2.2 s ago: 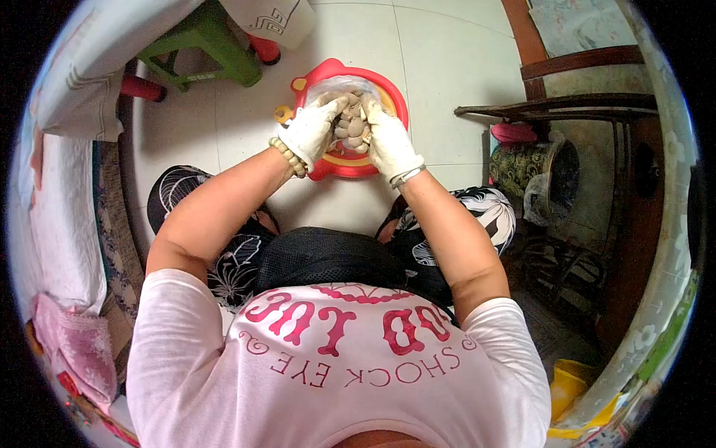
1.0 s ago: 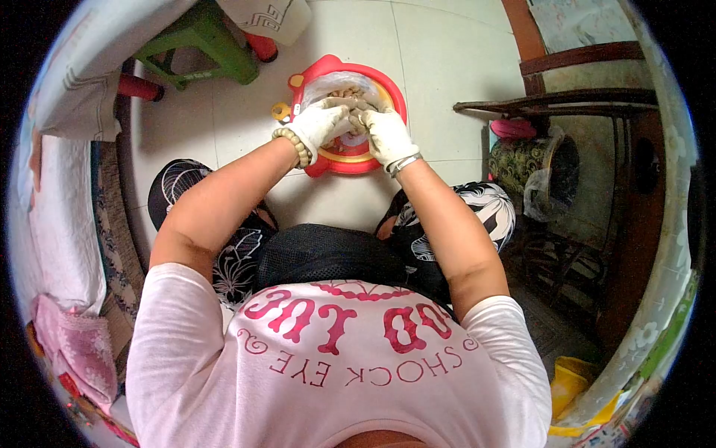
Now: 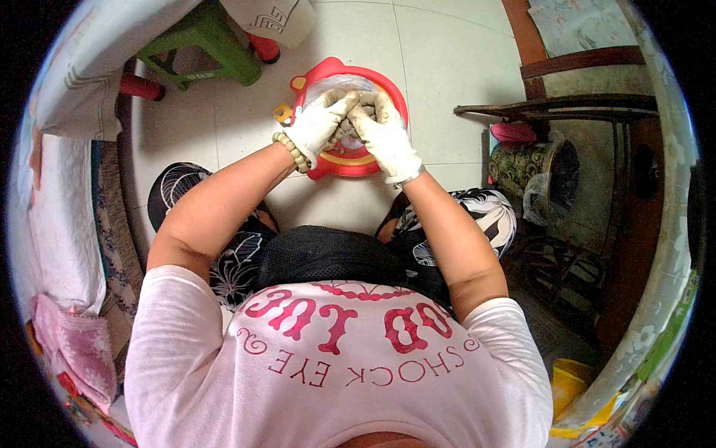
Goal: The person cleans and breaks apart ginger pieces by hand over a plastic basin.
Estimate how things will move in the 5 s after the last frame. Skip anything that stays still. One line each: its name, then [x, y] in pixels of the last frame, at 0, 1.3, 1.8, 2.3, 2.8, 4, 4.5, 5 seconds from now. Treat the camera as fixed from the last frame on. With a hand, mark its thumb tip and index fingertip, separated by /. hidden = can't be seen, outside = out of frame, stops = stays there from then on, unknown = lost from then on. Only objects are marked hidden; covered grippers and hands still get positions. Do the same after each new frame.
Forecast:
left hand: [352, 94]/[356, 99] [353, 98]/[361, 94] [358, 95]/[360, 92] [352, 100]/[357, 95] [355, 106]/[360, 100] [335, 94]/[334, 98] [340, 105]/[336, 102] [356, 111]/[352, 102]
right hand: [356, 107]/[355, 100] [369, 114]/[367, 102] [360, 111]/[356, 109] [361, 113]/[357, 110] [370, 103]/[358, 100] [389, 76]/[357, 89] [380, 123]/[379, 130] [359, 143]/[357, 126]

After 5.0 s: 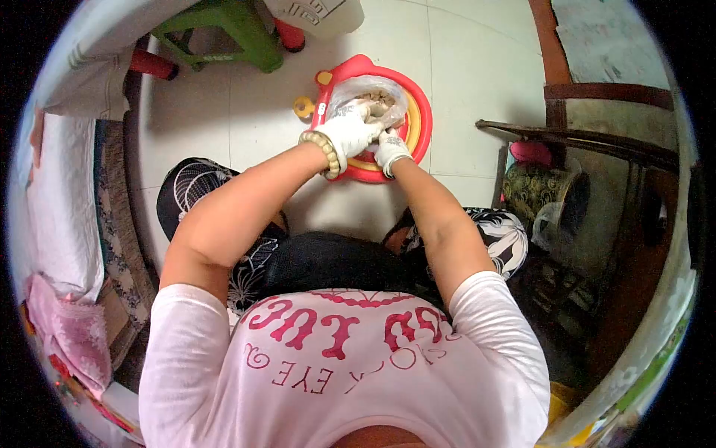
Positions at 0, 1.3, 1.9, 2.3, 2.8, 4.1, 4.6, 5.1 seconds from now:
left hand: [387, 124]/[383, 112] [389, 123]/[399, 110] [388, 130]/[401, 121] [382, 127]/[391, 115] [387, 126]/[385, 117] [389, 122]/[393, 103] [392, 125]/[386, 102] [381, 110]/[385, 105]
right hand: [380, 149]/[379, 130] [411, 117]/[396, 117] [394, 132]/[381, 128] [387, 136]/[374, 130] [386, 136]/[373, 130] [407, 117]/[391, 110] [397, 111]/[386, 110] [415, 104]/[398, 104]

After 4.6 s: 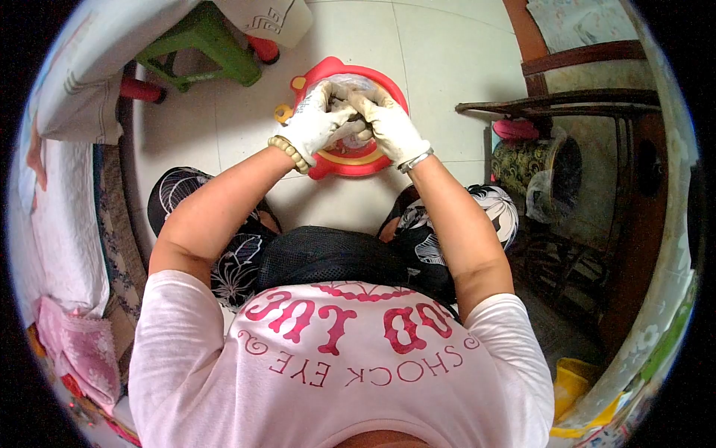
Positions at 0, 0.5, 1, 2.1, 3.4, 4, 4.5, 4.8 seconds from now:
small beige ginger piece: [350, 105] [355, 100] [345, 109] [362, 92] [356, 97] [346, 102] [356, 97] [356, 99]
left hand: [354, 112]/[347, 92] [342, 99]/[346, 95] [341, 105]/[334, 90] [358, 112]/[357, 87] [348, 88]/[358, 89] [340, 88]/[349, 91] [352, 87]/[361, 93] [358, 91]/[363, 96]
right hand: [355, 97]/[347, 99] [369, 88]/[356, 91] [352, 98]/[351, 99] [380, 81]/[369, 86] [371, 90]/[360, 94] [357, 102]/[350, 96] [364, 96]/[355, 89] [353, 107]/[348, 96]

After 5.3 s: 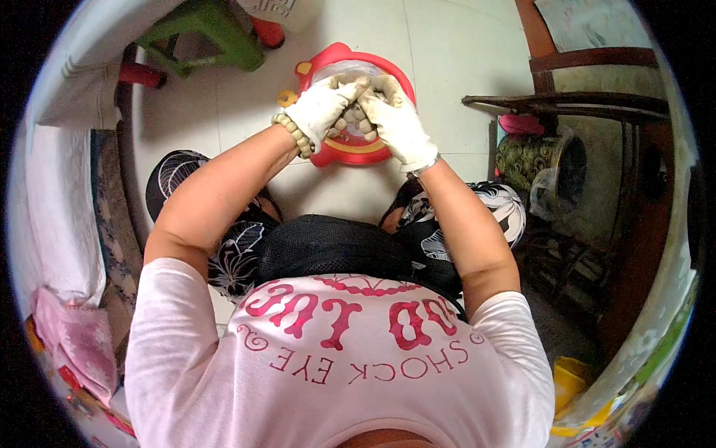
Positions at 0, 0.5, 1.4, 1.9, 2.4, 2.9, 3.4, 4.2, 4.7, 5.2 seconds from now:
left hand: [362, 83]/[364, 88] [362, 82]/[364, 86] [361, 86]/[371, 92] [333, 71]/[348, 84] [354, 84]/[354, 81] [366, 71]/[374, 81] [371, 73]/[370, 78] [373, 68]/[376, 71] [377, 91]/[369, 67] [363, 74]/[365, 62]
right hand: [363, 92]/[362, 90] [374, 87]/[364, 87] [379, 82]/[361, 93] [395, 87]/[385, 80] [386, 87]/[372, 84] [385, 69]/[361, 85] [364, 91]/[368, 76] [378, 79]/[371, 67] [368, 89]/[366, 81] [381, 80]/[377, 63]

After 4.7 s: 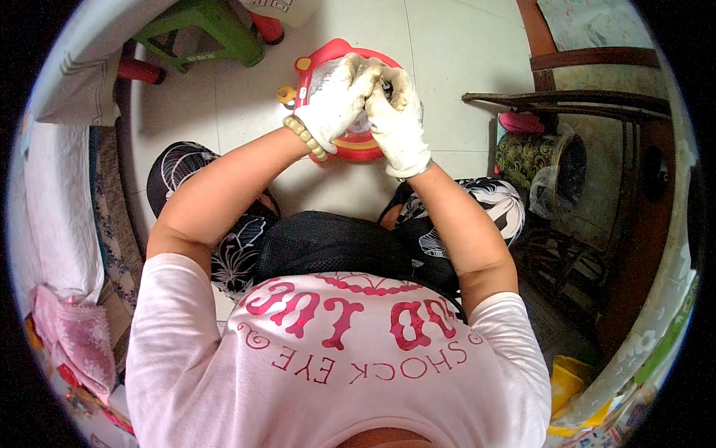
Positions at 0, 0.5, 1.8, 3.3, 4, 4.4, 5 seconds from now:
left hand: [380, 87]/[371, 63] [366, 70]/[368, 58] [339, 58]/[362, 77] [344, 81]/[343, 84] [343, 88]/[341, 86] [339, 88]/[337, 93] [355, 110]/[347, 87]
right hand: [372, 85]/[369, 76] [384, 76]/[380, 59] [381, 65]/[353, 76] [375, 121]/[376, 122] [333, 128]/[336, 119] [362, 117]/[363, 117] [398, 90]/[380, 93]

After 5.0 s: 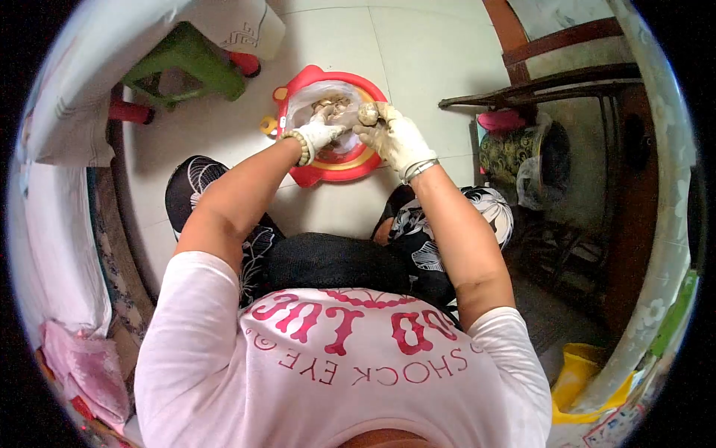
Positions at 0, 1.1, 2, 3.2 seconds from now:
small beige ginger piece: [368, 114] [350, 102] [358, 117] [352, 98]
left hand: [344, 129]/[334, 109] [354, 108]/[354, 84] [361, 127]/[363, 105] [341, 90]/[352, 88]
right hand: [382, 103]/[367, 108] [359, 90]/[347, 98] [358, 120]/[349, 115] [371, 93]/[355, 96]

